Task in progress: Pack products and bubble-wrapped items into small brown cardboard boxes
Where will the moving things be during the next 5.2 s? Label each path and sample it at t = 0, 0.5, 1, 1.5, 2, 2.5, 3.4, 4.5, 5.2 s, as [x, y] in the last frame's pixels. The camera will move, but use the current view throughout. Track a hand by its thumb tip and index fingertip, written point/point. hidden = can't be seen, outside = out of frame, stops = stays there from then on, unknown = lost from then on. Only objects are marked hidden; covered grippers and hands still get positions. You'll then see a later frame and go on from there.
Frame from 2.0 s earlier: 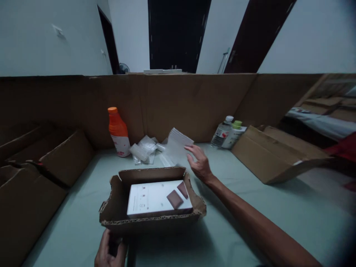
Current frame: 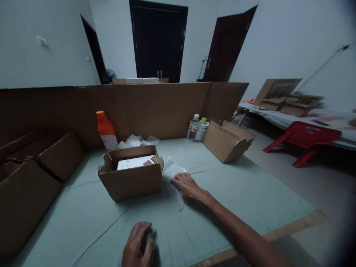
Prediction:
clear bubble wrap sheet: [175, 182] [178, 205] [180, 218] [180, 214] [181, 214] [183, 211] [178, 221] [164, 226] [160, 233]
left hand: [148, 236]/[150, 225] [165, 247]/[158, 215] [170, 238]/[172, 224] [169, 232]/[168, 210] [171, 254]/[181, 228] [169, 228]/[171, 212] [165, 240]/[169, 219] [159, 231]/[153, 207] [158, 243]/[154, 214]
right hand: [181, 190]/[171, 183] [195, 206]/[193, 203] [190, 232]/[183, 222] [193, 263]/[183, 250] [194, 253]/[181, 243] [193, 249]/[185, 237] [185, 238]/[179, 229] [174, 239]/[172, 215] [167, 237]/[162, 221]

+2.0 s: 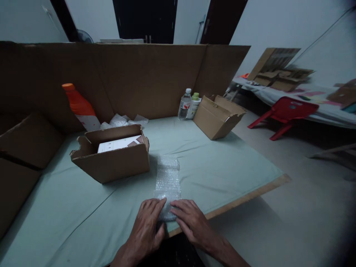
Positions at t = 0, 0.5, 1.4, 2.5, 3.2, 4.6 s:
clear bubble wrap sheet: [168, 189] [170, 187] [165, 196] [151, 202] [146, 209] [89, 144]
left hand: [160, 222]/[168, 201] [157, 202]/[160, 188] [153, 212]/[157, 195] [148, 205]/[141, 185] [146, 216]/[143, 191] [103, 175]/[94, 166]
right hand: [180, 219]/[168, 212] [179, 216]/[172, 207] [172, 208]/[167, 202] [161, 211]/[160, 191] [154, 210]/[150, 197] [100, 140]/[85, 148]

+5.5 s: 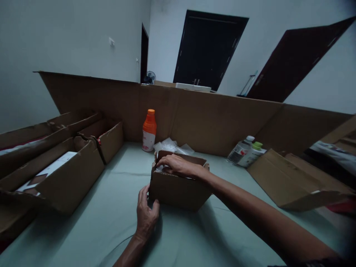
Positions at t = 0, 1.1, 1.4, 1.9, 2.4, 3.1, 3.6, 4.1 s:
small cardboard box with white product carton: [179, 185] [214, 195] [178, 203] [152, 203] [134, 179] [122, 144] [119, 145] [119, 145]
small cardboard box with purple and white packs: [295, 182] [295, 182] [295, 182] [295, 182] [295, 182] [295, 182] [295, 182] [317, 190]
clear bubble wrap sheet: [160, 168] [182, 179] [182, 179] [182, 179] [182, 179] hidden hidden hidden
left hand: [155, 198]/[152, 184] [177, 211]/[170, 192] [143, 233]/[137, 213] outside/[118, 240] [125, 234]/[113, 213] [129, 176]/[122, 164] [137, 197]/[131, 185] unknown
right hand: [166, 167]/[156, 167] [226, 215]/[224, 201] [202, 224]/[200, 202] [174, 209]/[178, 188] unknown

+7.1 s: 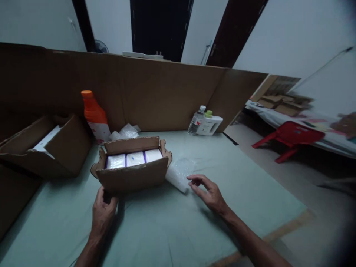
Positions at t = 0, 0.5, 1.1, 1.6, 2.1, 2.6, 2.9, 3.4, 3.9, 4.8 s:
clear bubble wrap strip: [180, 175] [178, 189] [162, 218] [167, 210] [163, 219] [135, 230] [137, 225] [137, 219] [151, 231] [122, 228]
left hand: [116, 192]/[112, 184] [111, 239]/[107, 222] [151, 249]/[157, 235] [143, 235]/[153, 219] [135, 233]/[144, 228] [83, 266]/[104, 242] outside/[112, 252] outside/[122, 248] [124, 266]/[124, 249] [109, 243]/[104, 226]
right hand: [191, 183]/[187, 177] [172, 214]/[168, 209] [164, 213]/[159, 204] [177, 186]/[180, 179] [183, 197]/[181, 197] [163, 233]/[161, 217] [167, 230]/[164, 219] [179, 212]/[179, 210] [177, 221]/[179, 212] [133, 247]/[136, 230]

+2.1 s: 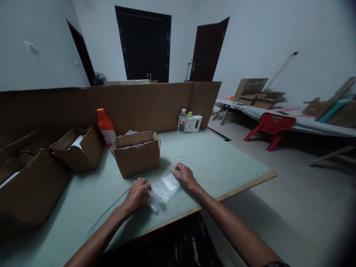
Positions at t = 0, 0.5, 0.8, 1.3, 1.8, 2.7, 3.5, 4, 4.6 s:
clear bubble wrap strip: [164, 189] [144, 198] [146, 198] [145, 195] [156, 202] [135, 199] [139, 196] [131, 150] [136, 139]
left hand: [143, 193]/[150, 191] [113, 208]/[123, 197] [124, 215]/[129, 207] [131, 213]/[135, 204] [138, 202]/[137, 197] [127, 198]/[122, 190] [126, 199]/[121, 195] [111, 156]/[112, 150] [129, 140]/[126, 138]
right hand: [175, 170]/[174, 170] [162, 189]/[160, 181] [165, 190]/[163, 185] [173, 179]/[174, 179] [169, 176]/[170, 173] [143, 200]/[144, 192] [149, 191]/[151, 185] [151, 146]/[147, 135] [144, 136]/[146, 135]

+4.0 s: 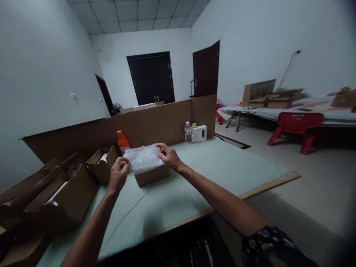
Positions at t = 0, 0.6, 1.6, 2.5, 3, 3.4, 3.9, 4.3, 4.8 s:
small cardboard box with purple and white packs: [151, 171] [151, 171] [151, 171] [154, 163] [91, 193] [91, 189] stops
clear bubble wrap strip: [144, 159] [147, 152] [148, 157] [86, 179] stops
left hand: [129, 163]/[129, 159] [141, 153]/[140, 152] [146, 153]/[142, 158] [141, 177]/[137, 171] [92, 222]/[73, 223] [104, 216]/[91, 216] [112, 221]/[107, 216] [113, 220]/[116, 215] [125, 187]/[128, 184]
right hand: [158, 154]/[155, 146] [153, 148]/[155, 147] [152, 151]/[154, 153] [167, 163]/[167, 162] [115, 183]/[113, 174] [117, 199]/[110, 190] [118, 213]/[117, 206] [128, 220]/[124, 212] [141, 222]/[133, 221]

